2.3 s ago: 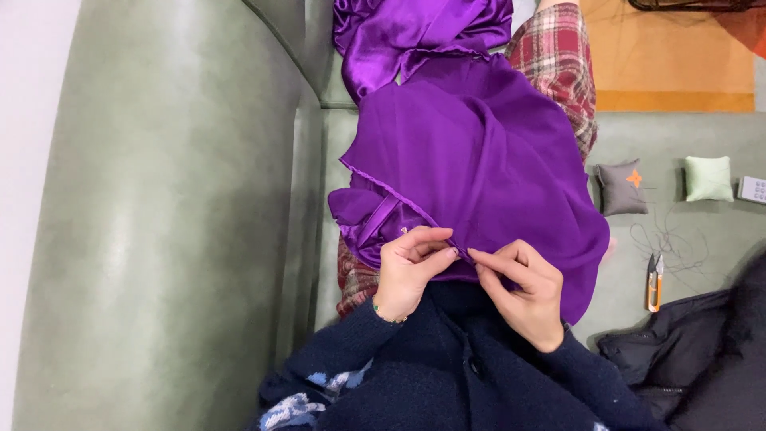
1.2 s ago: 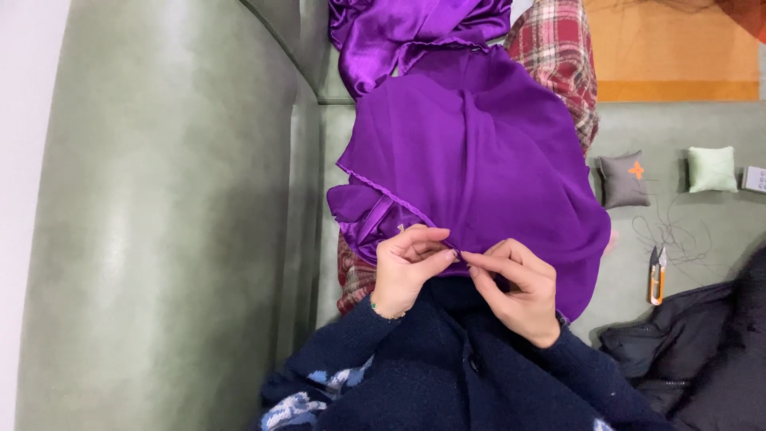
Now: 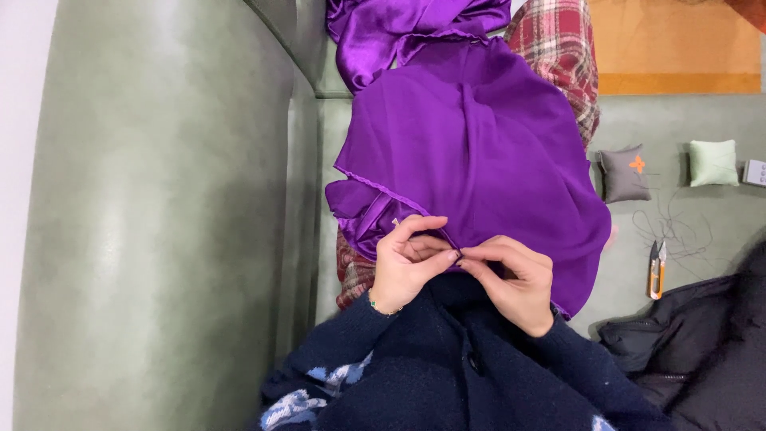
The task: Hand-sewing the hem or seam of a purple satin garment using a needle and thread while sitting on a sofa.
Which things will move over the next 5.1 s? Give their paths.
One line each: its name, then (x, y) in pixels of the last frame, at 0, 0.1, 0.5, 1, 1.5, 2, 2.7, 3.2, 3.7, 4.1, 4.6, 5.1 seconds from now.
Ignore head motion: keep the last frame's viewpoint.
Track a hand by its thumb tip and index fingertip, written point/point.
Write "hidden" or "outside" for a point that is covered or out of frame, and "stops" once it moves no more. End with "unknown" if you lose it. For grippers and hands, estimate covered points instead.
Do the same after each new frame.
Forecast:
sewing needle with thread: (460, 254) (459, 253) (453, 246) (454, 250) (453, 251) (452, 244) (449, 246) (448, 247) (443, 238) (442, 238) (444, 242) (451, 230)
left hand: (456, 256)/(445, 218) (453, 252)/(444, 221) (444, 246)/(437, 221) (446, 251)/(439, 221) (446, 251)/(438, 220) (446, 246)/(436, 215) (440, 246)/(433, 217) (441, 248)/(433, 216) (443, 244)/(430, 210) (433, 238)/(425, 212) (435, 243)/(428, 212) (442, 237)/(444, 216)
right hand: (461, 259)/(464, 252) (464, 255)/(464, 249) (473, 254)/(460, 247) (472, 255)/(460, 251) (468, 253)/(459, 250) (464, 250)/(457, 243) (465, 250)/(454, 244) (458, 250)/(451, 245) (458, 245)/(448, 238) (460, 246)/(449, 239) (459, 242)/(450, 241) (457, 229)/(456, 227)

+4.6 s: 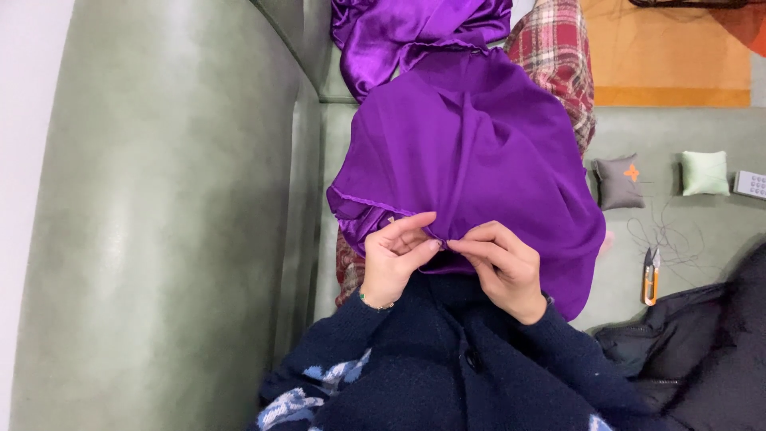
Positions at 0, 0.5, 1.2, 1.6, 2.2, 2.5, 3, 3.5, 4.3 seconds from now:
purple satin garment: (458, 146) (464, 140) (465, 137) (466, 137) (473, 139) (470, 140) (478, 138) (468, 143) (460, 144)
sewing needle with thread: (445, 244) (453, 232) (562, 194) (663, 171) (699, 172) (692, 200) hidden hidden (469, 246)
left hand: (436, 245)/(429, 215) (443, 240)/(445, 219) (462, 252)/(461, 235) (455, 244)/(444, 255) (457, 241)/(440, 256) (441, 224)/(441, 233) (426, 179)/(444, 208) (363, 145)/(354, 147) (434, 234)/(425, 213)
right hand: (460, 245)/(452, 243) (459, 232)/(458, 230) (557, 194)/(551, 204) (666, 168)/(666, 171) (713, 170)/(725, 179) (669, 193)/(673, 201) (514, 255)/(510, 260) (497, 253)/(498, 252) (474, 246)/(477, 243)

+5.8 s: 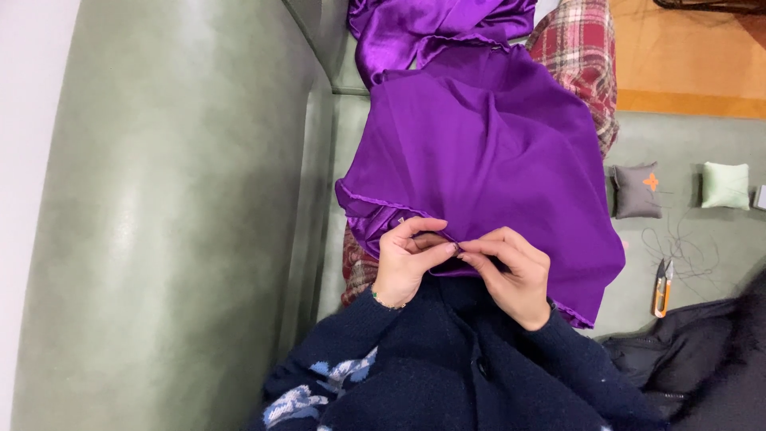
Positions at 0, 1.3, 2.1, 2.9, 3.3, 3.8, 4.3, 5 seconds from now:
sewing needle with thread: (458, 248) (453, 243) (452, 238) (448, 243) stops
left hand: (453, 250)/(443, 223) (444, 245)/(436, 214) (442, 241)/(433, 214) (439, 243)/(431, 217) (440, 246)/(431, 218) (444, 246)/(432, 209) (434, 236)/(429, 213) (438, 243)/(429, 213)

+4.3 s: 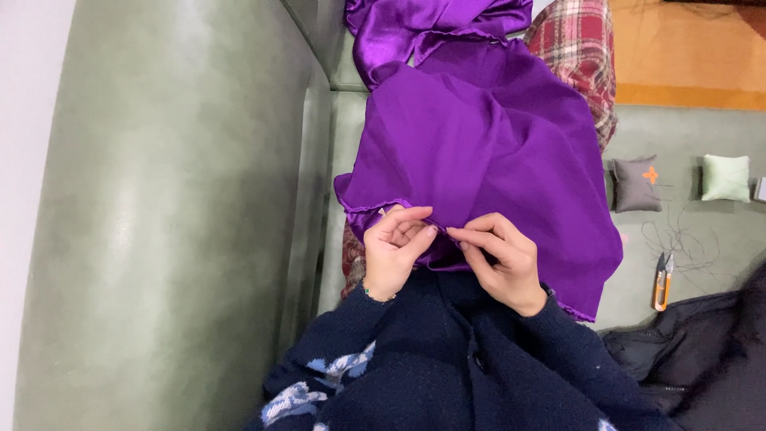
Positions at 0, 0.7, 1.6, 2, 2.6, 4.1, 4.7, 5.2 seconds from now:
sewing needle with thread: (445, 231) (445, 235) (454, 229) (465, 223) (616, 154) (660, 155) hidden hidden
left hand: (433, 230)/(427, 207) (437, 237)/(428, 207) (454, 237)/(451, 213) (456, 238)/(464, 214) (445, 223)/(465, 236) (461, 238)/(449, 250) (441, 210)/(445, 225) (369, 118)/(388, 123)
right hand: (462, 237)/(450, 229) (461, 236)/(449, 233) (461, 224)/(461, 224) (468, 221)/(469, 220) (622, 149)/(621, 151) (682, 140)/(668, 142) (498, 246)/(504, 259) (586, 245)/(582, 253)

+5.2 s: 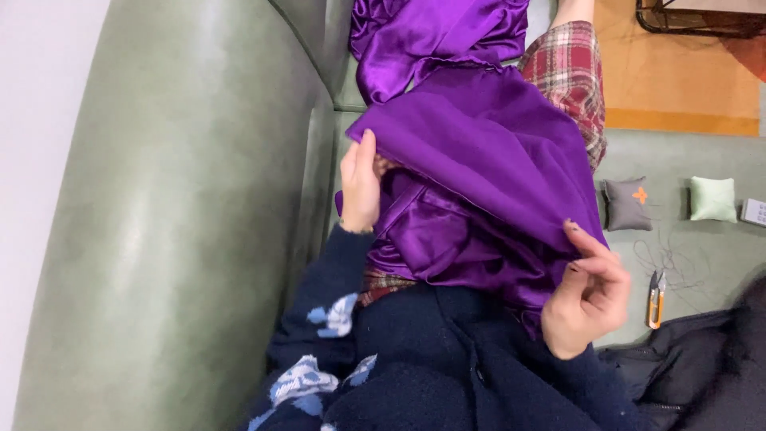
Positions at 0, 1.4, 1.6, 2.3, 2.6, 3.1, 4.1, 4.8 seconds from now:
left hand: (372, 135)/(390, 141) (434, 246)/(427, 224) (436, 248)/(426, 222) (436, 251)/(426, 226) (436, 252)/(426, 225) (435, 253)/(425, 228) (440, 258)/(428, 222) (430, 252)/(424, 227)
right hand: (576, 257)/(574, 266) (458, 248)/(449, 240) (457, 252)/(448, 244) (458, 254)/(446, 247) (450, 256)/(444, 249) (455, 258)/(445, 250) (449, 255)/(449, 251) (455, 255)/(444, 251)

